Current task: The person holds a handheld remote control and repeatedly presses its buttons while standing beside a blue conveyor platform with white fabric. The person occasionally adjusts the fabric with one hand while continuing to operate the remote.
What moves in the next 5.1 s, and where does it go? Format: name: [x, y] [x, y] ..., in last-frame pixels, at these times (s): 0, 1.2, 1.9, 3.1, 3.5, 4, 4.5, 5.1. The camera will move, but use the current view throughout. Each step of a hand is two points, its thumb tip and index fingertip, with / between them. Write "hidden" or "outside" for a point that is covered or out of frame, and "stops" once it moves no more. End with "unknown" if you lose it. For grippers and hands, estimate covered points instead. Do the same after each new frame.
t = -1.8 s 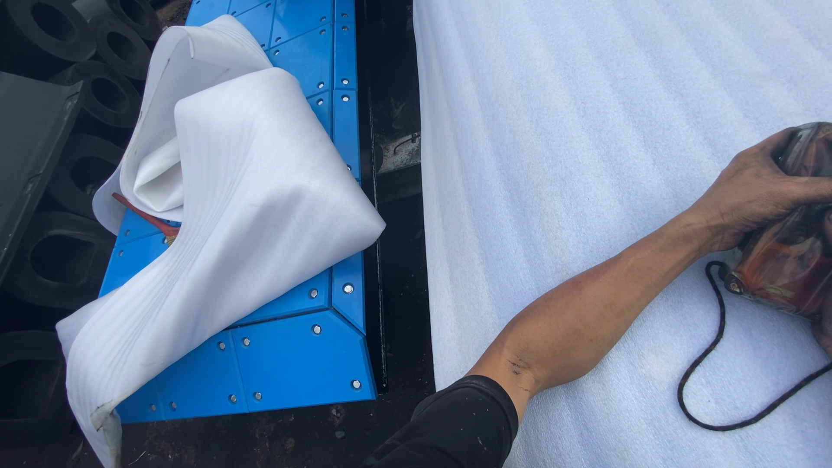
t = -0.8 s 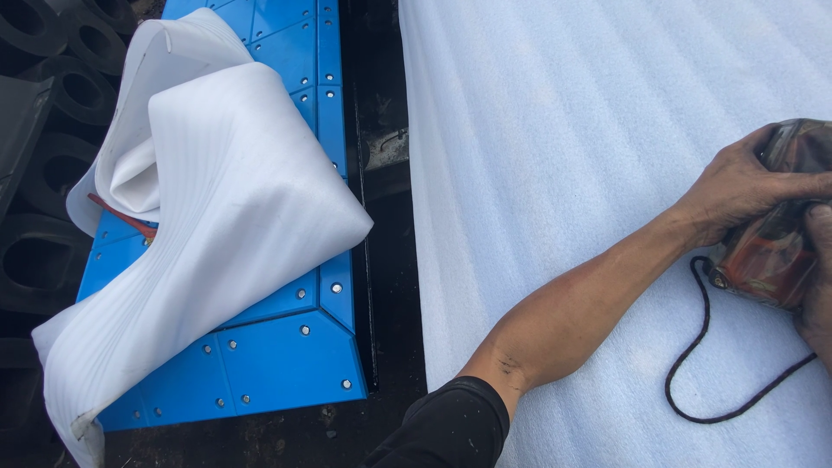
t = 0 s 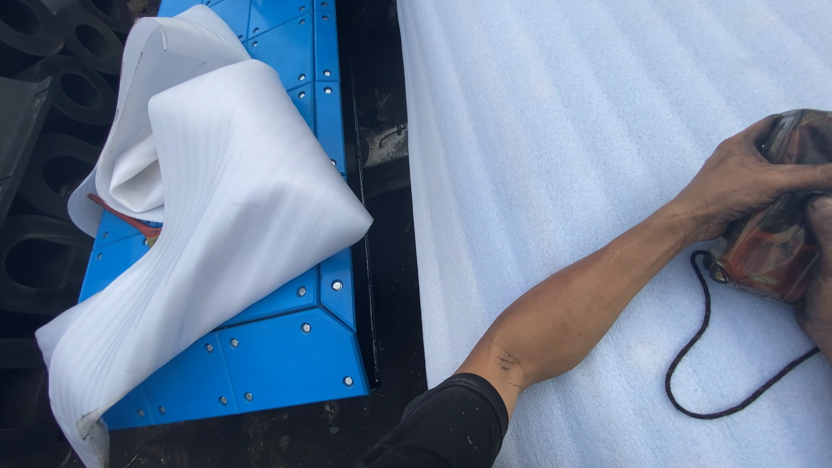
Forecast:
left hand: [826, 179]/[801, 138] [816, 183]/[782, 136] [827, 184]/[805, 148] [820, 192]/[797, 152] [822, 194]/[801, 157] [823, 201]/[804, 168] [819, 203]/[802, 170] [813, 199]/[805, 168]

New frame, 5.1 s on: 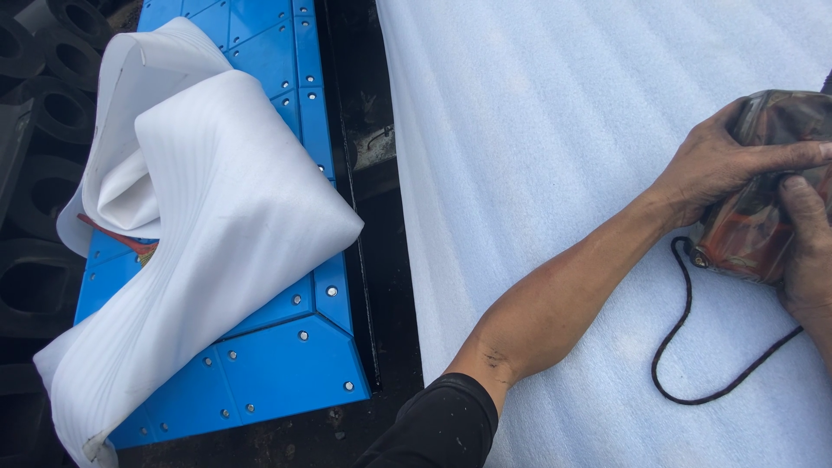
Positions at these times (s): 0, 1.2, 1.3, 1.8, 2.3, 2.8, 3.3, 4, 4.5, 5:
right hand: [783, 190]/[789, 162] [781, 190]/[792, 168] [782, 191]/[789, 171] [780, 190]/[819, 152] [778, 190]/[813, 151] [774, 187]/[779, 173] [779, 193]/[806, 162] [788, 195]/[789, 170] [785, 195]/[788, 168] [777, 194]/[790, 175]

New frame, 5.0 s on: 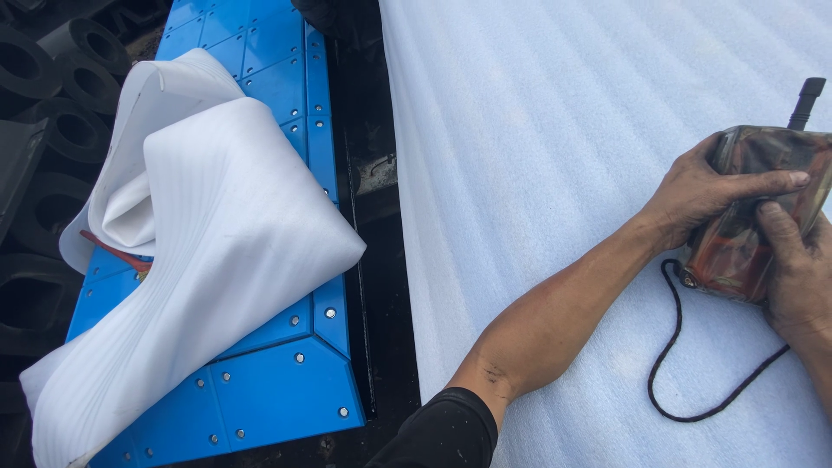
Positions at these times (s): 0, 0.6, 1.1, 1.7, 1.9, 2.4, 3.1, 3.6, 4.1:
left hand: [787, 186]/[769, 162] [766, 186]/[760, 163] [780, 185]/[761, 160] [777, 186]/[763, 162] [780, 190]/[765, 164] [781, 191]/[766, 164] stops
right hand: [766, 213]/[778, 197] [755, 209]/[752, 200] [758, 209]/[755, 201] [757, 212]/[756, 200] [760, 214]/[762, 202] [763, 214]/[765, 203] [758, 217]/[788, 187] [759, 217]/[786, 195] [766, 217]/[760, 211]

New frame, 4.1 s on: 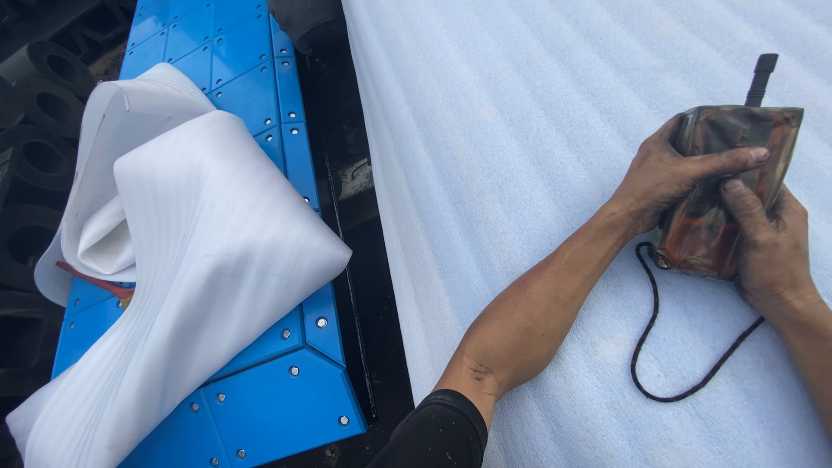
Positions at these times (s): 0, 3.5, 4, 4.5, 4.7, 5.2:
handheld remote control in plastic cover: [723, 190] [697, 186] [700, 183] [706, 185] [710, 187] [716, 193]
left hand: [751, 164]/[734, 143] [725, 154]/[701, 128] [733, 157]/[706, 123] [738, 162]/[716, 132] [740, 165]/[719, 132] [747, 169]/[724, 137]

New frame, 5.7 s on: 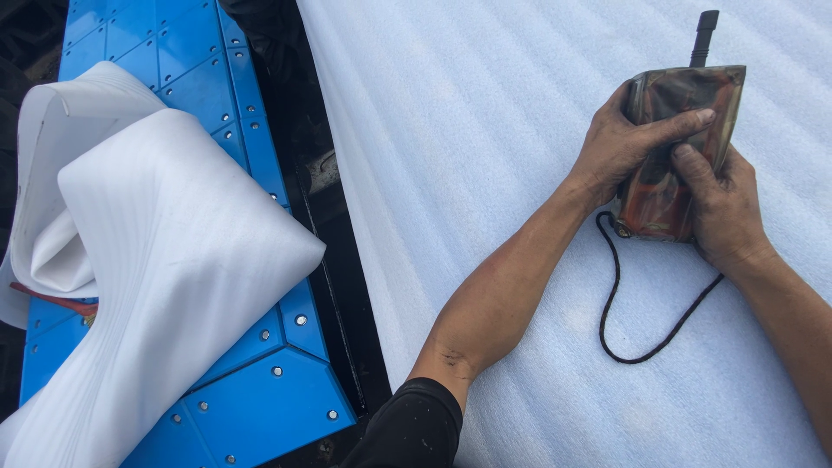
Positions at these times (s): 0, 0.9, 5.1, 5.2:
handheld remote control in plastic cover: [676, 152] [676, 155] [625, 147] [626, 146]
left hand: [701, 128]/[674, 94] [706, 129]/[678, 98] [395, 183]/[399, 179] [399, 182]/[399, 179]
right hand: [679, 151]/[674, 144] [679, 158]/[675, 145] [626, 148]/[644, 133] [625, 146]/[640, 135]

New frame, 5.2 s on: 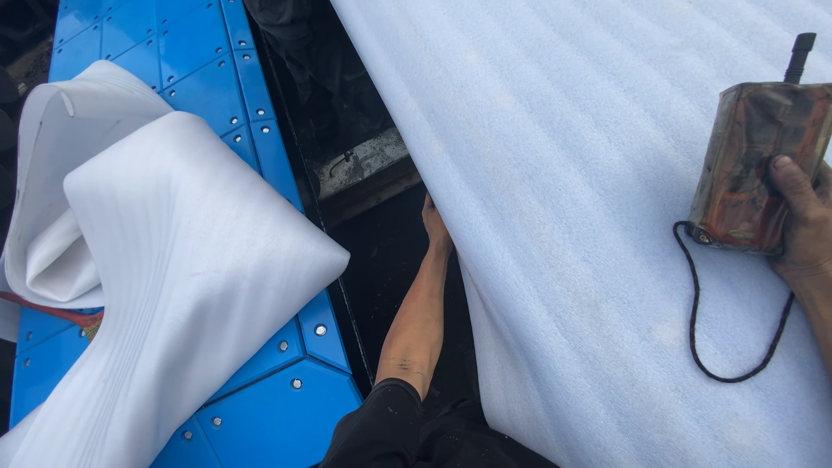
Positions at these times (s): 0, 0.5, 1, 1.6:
handheld remote control in plastic cover: [759, 166] [738, 152] [737, 157] [733, 159]
large white foam sheet: [605, 214] [607, 222] [619, 232] [625, 243]
left hand: [445, 189]/[441, 185] [462, 215]/[438, 207] [501, 310]/[468, 295] [519, 344]/[488, 322]
right hand: [768, 167]/[772, 152] [749, 151]/[748, 144] stops

